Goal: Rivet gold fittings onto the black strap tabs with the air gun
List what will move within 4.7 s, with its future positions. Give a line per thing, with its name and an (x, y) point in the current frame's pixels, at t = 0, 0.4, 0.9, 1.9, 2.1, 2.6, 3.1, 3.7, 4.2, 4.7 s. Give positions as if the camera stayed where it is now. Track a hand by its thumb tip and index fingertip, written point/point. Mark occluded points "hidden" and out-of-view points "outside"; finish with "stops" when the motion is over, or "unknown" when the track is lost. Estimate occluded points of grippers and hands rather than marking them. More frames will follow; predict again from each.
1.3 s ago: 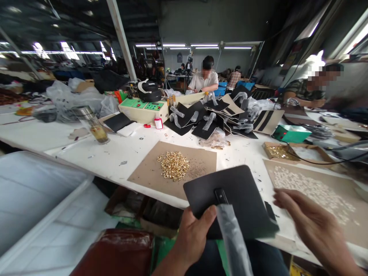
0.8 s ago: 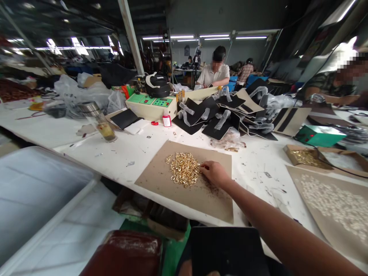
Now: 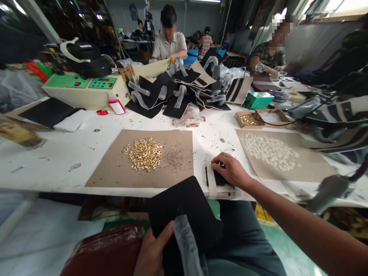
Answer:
black and beige striped bag panel with wrapped handle: (184, 219) (198, 226) (197, 223) (200, 217) (198, 216) (227, 223) (250, 250) (234, 206) (231, 211) (231, 212)
small gold fitting: (212, 163) (218, 172) (218, 171) (217, 170) (221, 174) (221, 174) (221, 174) hidden hidden hidden
left hand: (176, 220)/(175, 209) (192, 227)/(183, 211) (188, 225)/(178, 215) (197, 218)/(188, 206) (195, 218)/(190, 207) (249, 274)/(224, 211) (228, 213)/(213, 189) (213, 169)/(204, 152) stops
right hand: (215, 165)/(213, 165) (220, 174)/(218, 175) (222, 173)/(218, 174) (220, 173)/(217, 172) (225, 172)/(221, 166) outside/(212, 219) (250, 217)/(234, 210) (225, 170)/(228, 176) (223, 170)/(224, 171) (223, 170)/(225, 171)

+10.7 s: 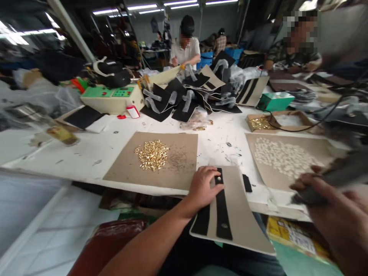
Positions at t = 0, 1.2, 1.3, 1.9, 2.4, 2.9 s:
black and beige striped bag panel with wrapped handle: (229, 211) (224, 222) (225, 220) (215, 209) (226, 205) (220, 199)
grey air gun with orange strap: (336, 180) (234, 146) (232, 146) (225, 155) (307, 186) (350, 218)
right hand: (301, 171)/(298, 167) (214, 161)/(218, 163) (213, 163)/(215, 161) (208, 167)/(210, 165) (281, 187)/(286, 189) (284, 214)/(273, 207)

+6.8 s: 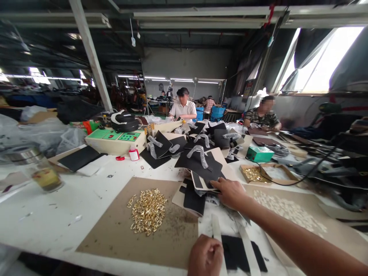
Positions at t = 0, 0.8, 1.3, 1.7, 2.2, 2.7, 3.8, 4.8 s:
black and beige striped bag panel with wrapped handle: (199, 163) (206, 167) (209, 148) outside outside outside outside outside
small gold fitting: hidden hidden hidden hidden hidden (166, 214) (232, 246) hidden
left hand: (218, 248)/(222, 251) (215, 259)/(221, 255) (217, 251)/(216, 243) outside outside outside (195, 251)/(195, 240) outside/(193, 252)
right hand: (221, 194)/(211, 184) (197, 160)/(203, 152) (212, 138)/(210, 142) unknown

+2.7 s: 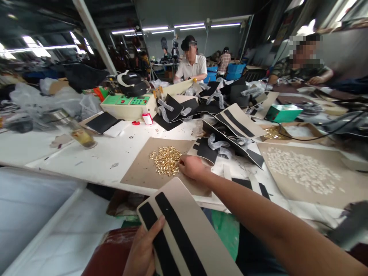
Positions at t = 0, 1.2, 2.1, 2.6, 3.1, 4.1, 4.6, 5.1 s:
black and beige striped bag panel with wrapped handle: (184, 234) (215, 218) (214, 196) (205, 195) (234, 255) (251, 231) (249, 231) (246, 223)
small gold fitting: (180, 161) (237, 182) hidden hidden hidden hidden hidden hidden
left hand: (168, 218)/(166, 208) (206, 182)/(206, 177) (206, 194)/(205, 184) (214, 210)/(208, 187) (227, 217)/(219, 199) (236, 182)/(233, 186) (234, 181)/(232, 184) (234, 180)/(230, 162)
right hand: (181, 165)/(181, 166) (242, 182)/(241, 185) unknown

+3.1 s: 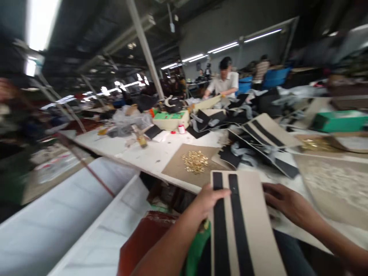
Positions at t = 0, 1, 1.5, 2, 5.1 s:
black and beige striped bag panel with wrapped handle: (241, 226) (270, 229) (269, 230) (266, 222) (266, 224)
left hand: (237, 195)/(236, 189) (259, 184)/(256, 187) (258, 183)/(256, 186) (258, 183)/(254, 165) (268, 200)/(262, 186)

